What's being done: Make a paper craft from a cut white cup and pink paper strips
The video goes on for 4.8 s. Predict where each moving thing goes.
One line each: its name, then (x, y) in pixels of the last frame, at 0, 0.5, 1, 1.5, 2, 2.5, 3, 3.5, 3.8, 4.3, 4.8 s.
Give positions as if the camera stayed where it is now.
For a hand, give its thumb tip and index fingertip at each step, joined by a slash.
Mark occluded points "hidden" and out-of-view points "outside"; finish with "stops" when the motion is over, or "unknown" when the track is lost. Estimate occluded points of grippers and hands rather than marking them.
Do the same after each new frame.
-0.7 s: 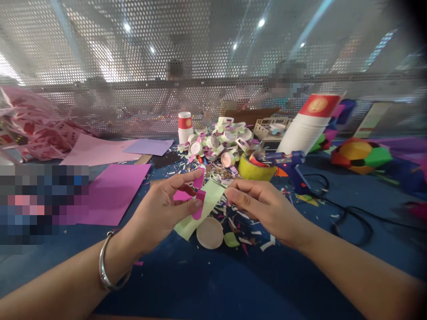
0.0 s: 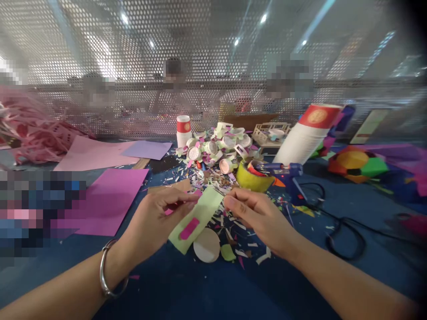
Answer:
small red-handled scissors: (223, 196) (211, 201) (209, 207) (208, 209) (211, 207) (212, 208) (209, 209) (208, 210) (213, 205) (222, 209) (244, 215)
short pointed pink paper strip: (194, 196) (200, 212) (204, 220) (205, 221) (196, 223) (205, 215) (209, 219) (209, 221) (203, 216) (191, 221) (213, 277)
left hand: (197, 206)/(201, 200) (204, 205)/(197, 213) (209, 212)/(202, 219) (210, 213)/(203, 220) (204, 213)/(197, 224) (209, 214)/(192, 210) (212, 217)/(187, 218) (212, 217)/(188, 218) (208, 211)/(195, 210) (193, 208)/(192, 207) (206, 272)/(224, 282)
right hand: (225, 198)/(234, 215) (213, 203)/(220, 220) (210, 215)/(221, 229) (209, 217)/(226, 233) (212, 212)/(218, 230) (211, 213)/(224, 231) (210, 217)/(221, 234) (210, 217)/(230, 235) (215, 207)/(233, 226) (216, 215)/(230, 223) (231, 218)/(250, 222)

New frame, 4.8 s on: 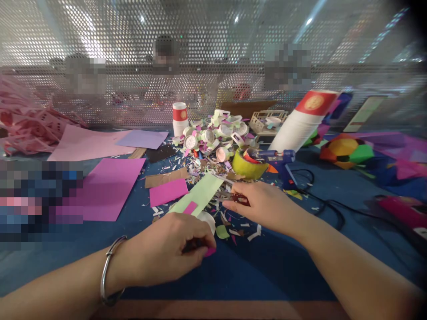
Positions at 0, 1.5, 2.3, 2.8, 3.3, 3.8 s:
small red-handled scissors: (238, 199) (238, 205) (242, 211) stops
long rounded pink paper strip: (189, 209) (192, 193) (223, 276) (226, 265) (228, 262) (228, 262)
short pointed pink paper strip: (209, 251) (198, 252) stops
white pen: (227, 181) (227, 181) (238, 185) (234, 185) (259, 210) (302, 295)
left hand: (203, 248)/(218, 255) (190, 196)/(190, 195) (214, 262)/(226, 269) (215, 259)/(229, 266) (217, 252)/(225, 233) (221, 250)/(234, 242)
right hand: (226, 201)/(243, 205) (232, 209)/(240, 206) (250, 185)/(255, 189) (247, 190)/(243, 189) (279, 207)/(276, 205) (271, 263)/(266, 260)

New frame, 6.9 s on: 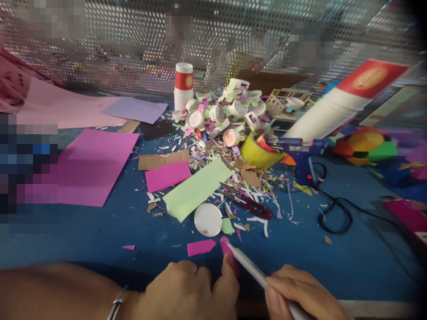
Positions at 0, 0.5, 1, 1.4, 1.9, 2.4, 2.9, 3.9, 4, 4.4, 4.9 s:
white pen: hidden hidden (304, 274) (281, 212) (268, 189) (291, 226) stops
light green paper rectangle: (197, 188) (197, 188) (197, 188) (197, 188) (197, 188) (200, 178) (191, 175) (209, 163) stops
small brown cardboard scrap: hidden hidden hidden hidden hidden (241, 170) (246, 174) (218, 180) (219, 179) (217, 184) (215, 195)
left hand: (220, 292)/(231, 263) (215, 292)/(228, 264) (225, 303)/(228, 282) (222, 305)/(234, 281) (213, 237)/(215, 229) (186, 180)/(188, 167) (177, 172)/(173, 164) (212, 182)/(215, 183) (211, 184)/(217, 184) (213, 174)/(216, 172) (228, 195)/(222, 203)

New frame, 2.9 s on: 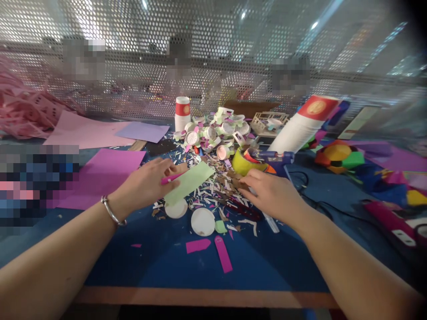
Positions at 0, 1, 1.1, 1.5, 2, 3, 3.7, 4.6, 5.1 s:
small brown cardboard scrap: (236, 182) (210, 184) (210, 183) (209, 187) (207, 196) (209, 202) (184, 177) (203, 194) (208, 200)
left hand: (177, 180)/(174, 174) (205, 186)/(207, 187) (204, 187)/(208, 187) (204, 179)/(208, 178) (216, 194)/(212, 201) (216, 201)/(208, 213) (197, 175)/(192, 186) (208, 196)/(202, 205) (219, 201)/(211, 215)
right hand: (243, 187)/(242, 185) (221, 184)/(221, 192) (219, 185)/(218, 190) (218, 186)/(222, 192) (214, 200)/(219, 207) (217, 208)/(218, 213) (230, 185)/(229, 189) (215, 200)/(214, 205) (219, 206)/(225, 217)

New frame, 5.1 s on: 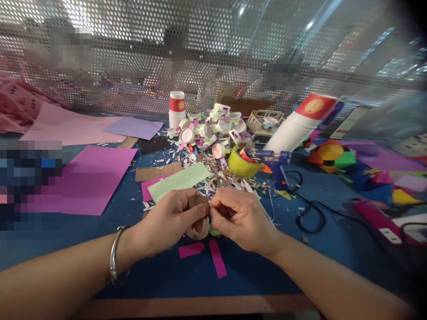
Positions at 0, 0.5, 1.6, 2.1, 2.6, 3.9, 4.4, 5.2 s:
small brown cardboard scrap: (202, 203) (205, 213) (199, 207) (201, 210) (208, 220) (200, 203) (204, 218) (205, 215)
left hand: (213, 205)/(204, 219) (217, 224)/(205, 231) (205, 213)/(197, 218) (212, 211)/(204, 226) (210, 232)/(200, 237) (208, 205)/(202, 217) (199, 226)/(192, 237) (208, 234)/(203, 247)
right hand: (213, 209)/(220, 221) (219, 221)/(223, 235) (213, 211)/(217, 218) (214, 217)/(221, 225) (215, 231)/(227, 241) (213, 209)/(216, 215) (212, 225)/(222, 233) (217, 220)/(225, 234)

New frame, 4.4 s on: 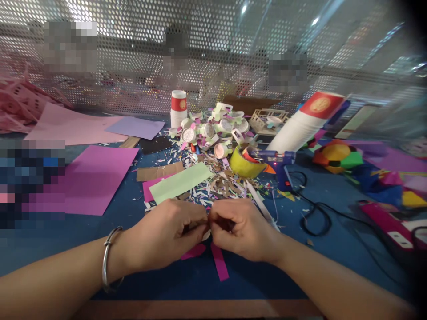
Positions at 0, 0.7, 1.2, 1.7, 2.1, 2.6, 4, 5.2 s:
small brown cardboard scrap: (206, 220) (206, 216) (207, 214) (198, 200) (191, 190) (198, 198) (202, 207) (199, 202)
left hand: (200, 228)/(193, 239) (210, 236)/(204, 249) (205, 216)/(203, 225) unknown
right hand: (213, 227)/(224, 235) (219, 222)/(227, 236) (216, 215)/(219, 222) (220, 199)/(225, 208) (222, 181)/(223, 185) (214, 203)/(210, 202) (216, 217)/(223, 226) (210, 211)/(206, 209)

